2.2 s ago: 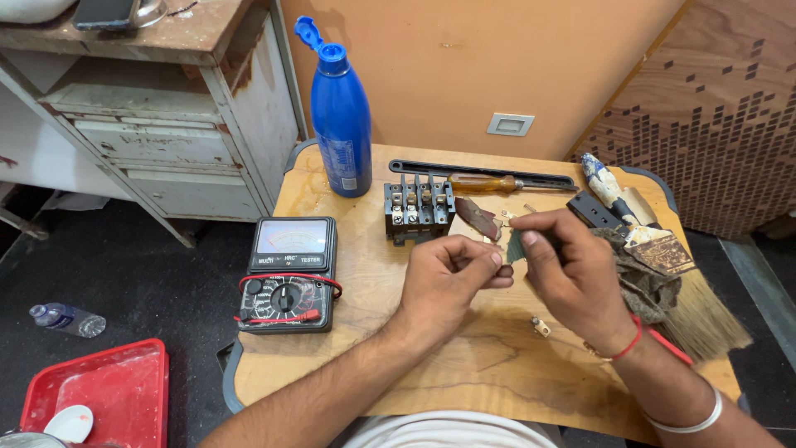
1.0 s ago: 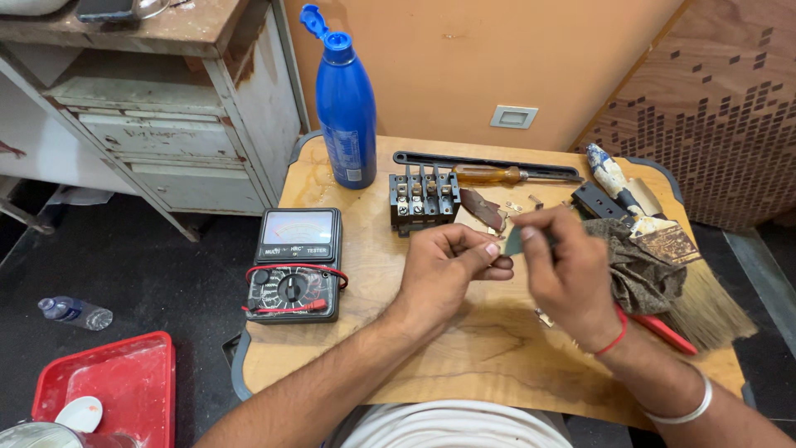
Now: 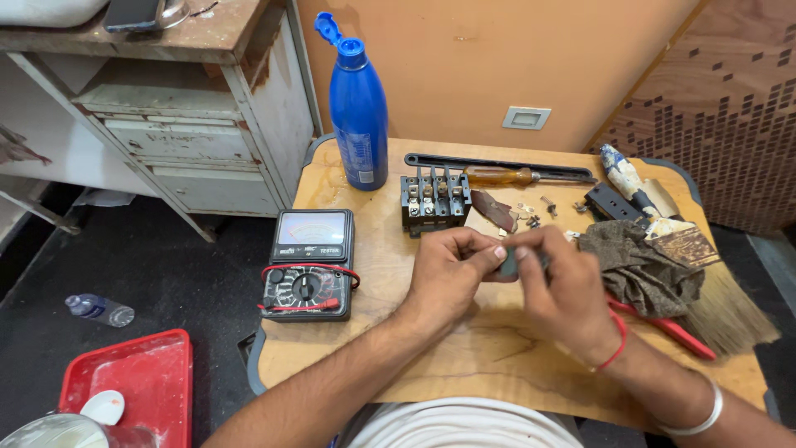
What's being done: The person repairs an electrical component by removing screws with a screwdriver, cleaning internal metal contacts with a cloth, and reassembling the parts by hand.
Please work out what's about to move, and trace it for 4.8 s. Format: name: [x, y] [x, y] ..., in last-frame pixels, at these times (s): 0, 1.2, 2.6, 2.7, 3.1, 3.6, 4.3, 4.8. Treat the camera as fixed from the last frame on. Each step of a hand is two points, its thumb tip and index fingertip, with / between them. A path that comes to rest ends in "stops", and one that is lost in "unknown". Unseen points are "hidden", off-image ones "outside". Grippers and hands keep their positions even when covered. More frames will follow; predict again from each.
green sandpaper piece: [509, 264] [529, 241] [514, 243] [522, 232] [504, 257] [513, 253] [507, 256] [503, 260]
left hand: [503, 247]/[508, 251] [497, 245]/[502, 248] [495, 239]/[504, 245] [496, 238]/[504, 243] [493, 236]/[501, 243] [489, 237]/[496, 243] [497, 241]/[504, 245] [497, 241]/[504, 247]
right hand: [527, 245]/[520, 236] [536, 236]/[530, 229] [530, 231]/[533, 224] [535, 225]/[537, 218] [525, 237]/[523, 233] stops

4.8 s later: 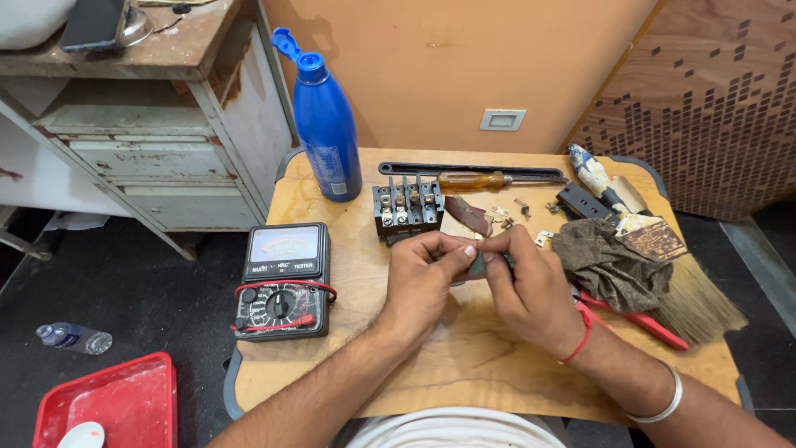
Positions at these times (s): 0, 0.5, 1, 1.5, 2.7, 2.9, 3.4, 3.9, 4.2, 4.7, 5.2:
green sandpaper piece: [478, 264] [485, 259] [490, 252] [492, 246] [479, 259] [494, 238] [488, 244] [475, 261] [479, 253] [488, 249] [489, 244]

